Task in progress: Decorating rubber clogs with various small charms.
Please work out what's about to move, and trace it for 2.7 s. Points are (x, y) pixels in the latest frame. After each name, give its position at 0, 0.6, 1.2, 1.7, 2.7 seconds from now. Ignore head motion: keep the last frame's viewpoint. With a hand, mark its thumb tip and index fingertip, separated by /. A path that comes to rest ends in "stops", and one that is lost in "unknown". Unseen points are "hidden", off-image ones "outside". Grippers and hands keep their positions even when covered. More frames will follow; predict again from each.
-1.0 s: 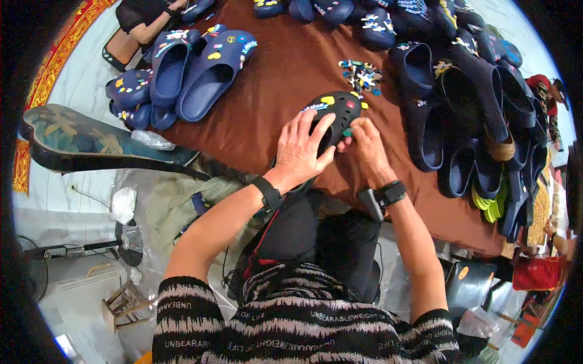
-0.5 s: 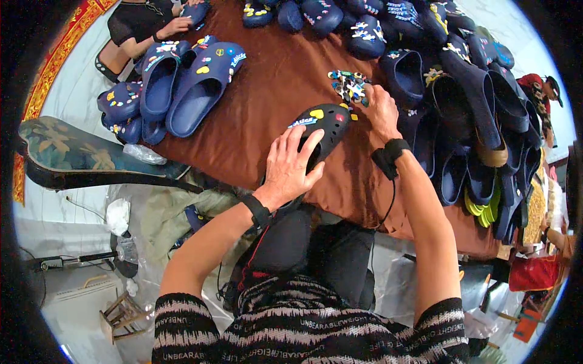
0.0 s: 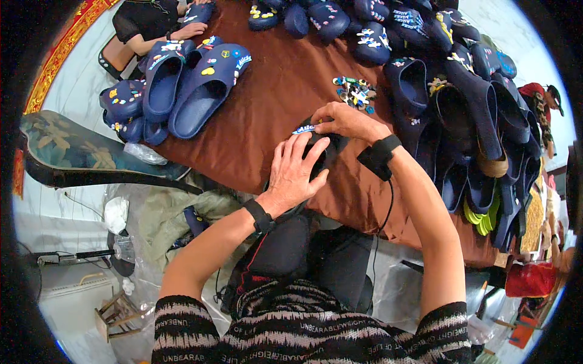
blue and white lettering charm: (304, 129) (307, 129) (305, 129) (343, 91) (345, 95)
right hand: (315, 130)/(312, 123) (304, 118)/(312, 117) (300, 117)/(299, 115) (347, 94)/(347, 87) (313, 121)/(327, 118)

